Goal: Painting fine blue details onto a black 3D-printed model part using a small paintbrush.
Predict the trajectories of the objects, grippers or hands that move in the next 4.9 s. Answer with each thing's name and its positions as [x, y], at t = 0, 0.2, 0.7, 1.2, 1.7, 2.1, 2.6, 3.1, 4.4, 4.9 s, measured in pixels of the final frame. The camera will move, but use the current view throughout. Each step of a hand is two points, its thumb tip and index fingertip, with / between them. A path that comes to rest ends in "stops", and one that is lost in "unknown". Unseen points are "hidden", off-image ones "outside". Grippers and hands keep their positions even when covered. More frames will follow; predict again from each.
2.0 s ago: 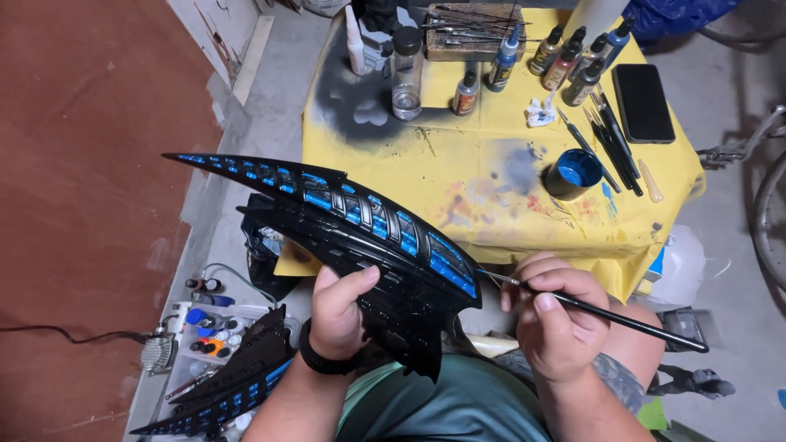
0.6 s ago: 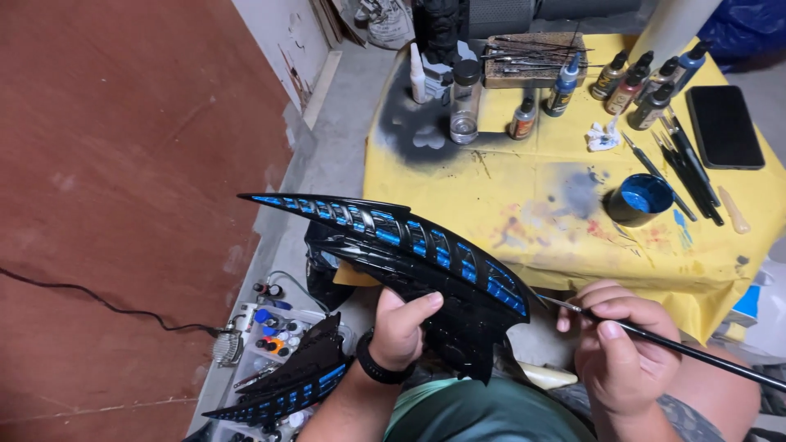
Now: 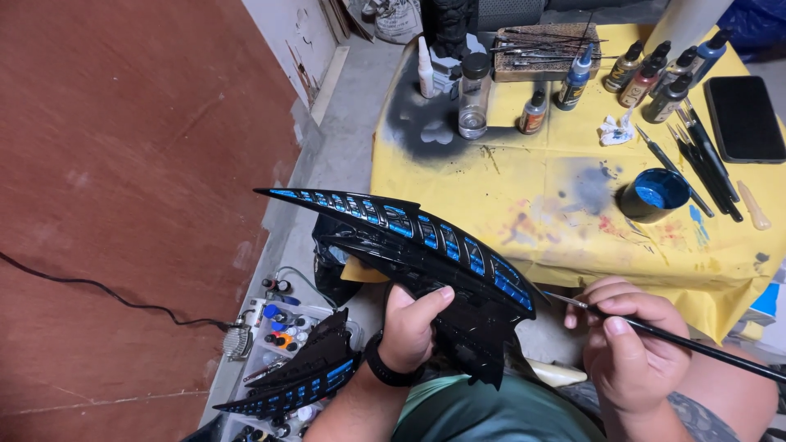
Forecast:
black curved model part with blue details: [430, 270] [429, 269] [447, 275] [447, 255] [458, 231] [461, 230] [480, 250] [517, 246] [536, 273] [535, 274]
long black fine-tipped paintbrush: [666, 334] [664, 333] [663, 331] outside [715, 191] [701, 186] [784, 207] [678, 296] [718, 340] [716, 341]
left hand: [450, 289]/[450, 258] [452, 290]/[452, 267] [454, 290]/[457, 269] [449, 279]/[451, 272] [457, 261]/[460, 241] [461, 260]/[461, 242] [468, 261]/[482, 242] [510, 287]/[526, 262] [526, 313]/[542, 302] [525, 314]/[542, 303]
right hand: [610, 320]/[603, 311] [609, 319]/[602, 310] [606, 315]/[602, 304] [762, 211]/[765, 208] [683, 186]/[685, 183] [671, 183]/[679, 178] [745, 194]/[759, 198] [633, 280]/[636, 268] [636, 312]/[633, 306] [632, 312]/[630, 306]

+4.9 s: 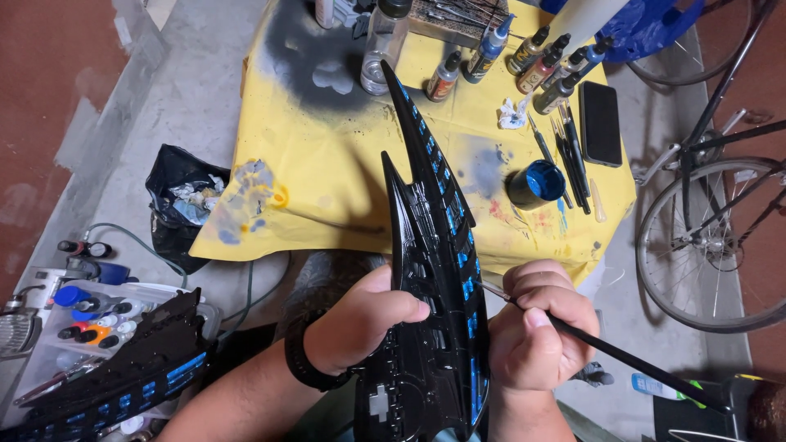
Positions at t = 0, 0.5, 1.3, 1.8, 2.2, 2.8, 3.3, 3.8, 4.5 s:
long black fine-tipped paintbrush: [602, 347] [601, 348] [597, 342] [602, 349] [601, 349] [618, 343] [617, 328] [614, 329] [634, 339]
left hand: [422, 310]/[438, 295] [422, 310]/[440, 291] [420, 311]/[440, 291] [420, 313]/[440, 293] [420, 313]/[441, 295] [420, 318]/[444, 297] [422, 327]/[442, 304] [422, 327]/[443, 302] [415, 316]/[439, 291]
right hand: [533, 316]/[528, 308] [529, 319]/[526, 308] [529, 315]/[524, 304] [529, 319]/[525, 312] [527, 320]/[523, 313] [583, 326]/[562, 316] [569, 313]/[549, 310] [564, 313]/[544, 313] [598, 322]/[570, 314]

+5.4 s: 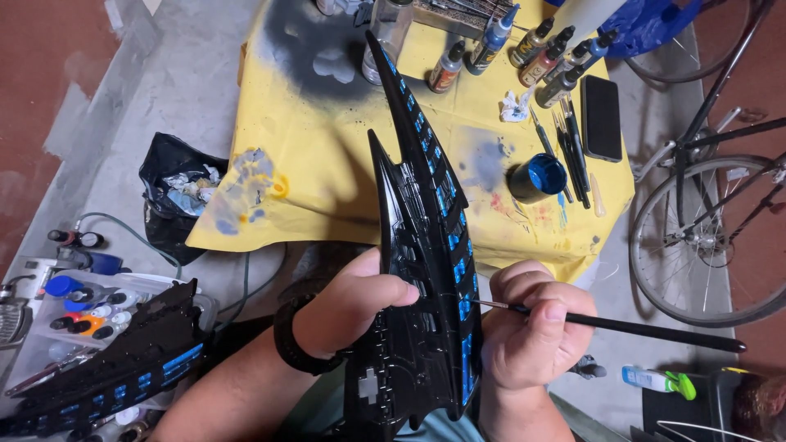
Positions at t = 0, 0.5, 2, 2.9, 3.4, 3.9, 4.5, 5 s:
black curved model part with blue details: [425, 246] [424, 245] [423, 246] [422, 246] [423, 246] [423, 247] [423, 248] [409, 247]
long black fine-tipped paintbrush: [604, 324] [600, 320] [599, 322] [601, 326] [601, 327] [606, 328] [605, 337] [650, 337]
left hand: [411, 294]/[436, 271] [410, 295]/[435, 272] [408, 297]/[433, 272] [408, 295]/[434, 269] [407, 295]/[433, 270] [406, 296]/[435, 270] [407, 296]/[434, 272] [390, 275]/[417, 254]
right hand: [552, 309]/[535, 311] [550, 305]/[531, 310] [549, 304]/[530, 312] [549, 310]/[532, 312] [547, 312]/[532, 317] [554, 313]/[536, 317] [545, 317]/[530, 320] [618, 315]/[591, 308]

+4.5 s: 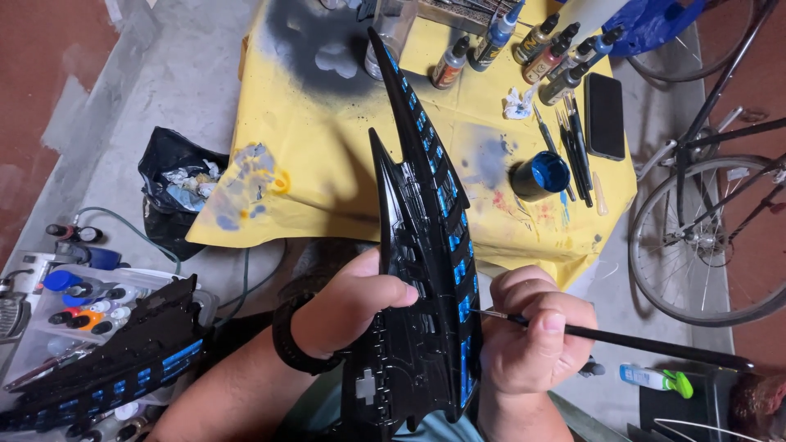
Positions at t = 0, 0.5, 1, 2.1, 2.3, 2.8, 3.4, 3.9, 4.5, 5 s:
black curved model part with blue details: [425, 246] [411, 245] [397, 246] [379, 210] [378, 213] [390, 234] [389, 224] stops
long black fine-tipped paintbrush: [609, 338] [654, 338] [610, 348] [584, 171] [592, 174] [586, 308] [581, 347] [577, 347] stops
left hand: [409, 295]/[436, 270] [392, 273]/[419, 252] [388, 262]/[407, 245] [358, 236]/[383, 207] [357, 235]/[381, 207] [367, 239]/[384, 227] [370, 252]/[396, 228] [370, 250]/[392, 231] [370, 251]/[399, 227] [368, 252]/[388, 239]
right hand: [549, 316]/[533, 320] [623, 315]/[595, 308] [568, 330]/[538, 321] [563, 168]/[561, 167] [571, 169]/[570, 168] [546, 297]/[538, 284] [521, 319]/[507, 312] [514, 317]/[503, 308] [511, 321]/[499, 311] [510, 322]/[501, 315]

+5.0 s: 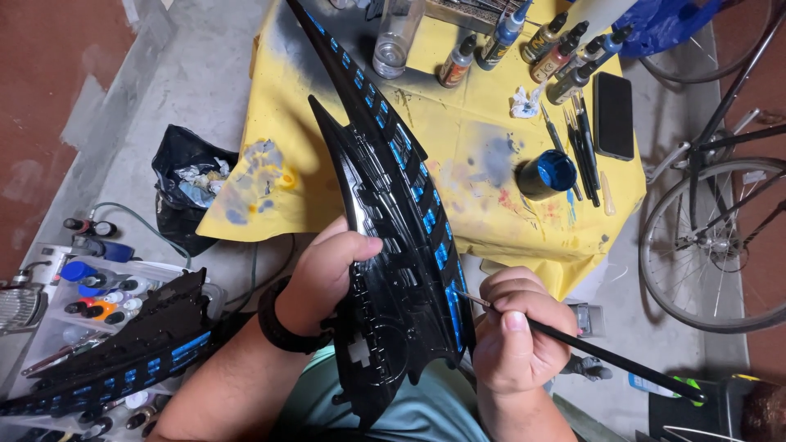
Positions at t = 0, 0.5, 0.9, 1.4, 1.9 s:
long black fine-tipped paintbrush: [577, 344] [581, 348] [578, 349] [612, 384] [605, 391]
left hand: [373, 245]/[393, 232] [374, 245]/[395, 228] [369, 244]/[397, 220] [356, 250]/[384, 208] [352, 259]/[378, 213]
right hand: [513, 315]/[504, 308] [512, 321]/[502, 313] [515, 314]/[499, 310] [549, 351]/[531, 336] [547, 352]/[532, 335]

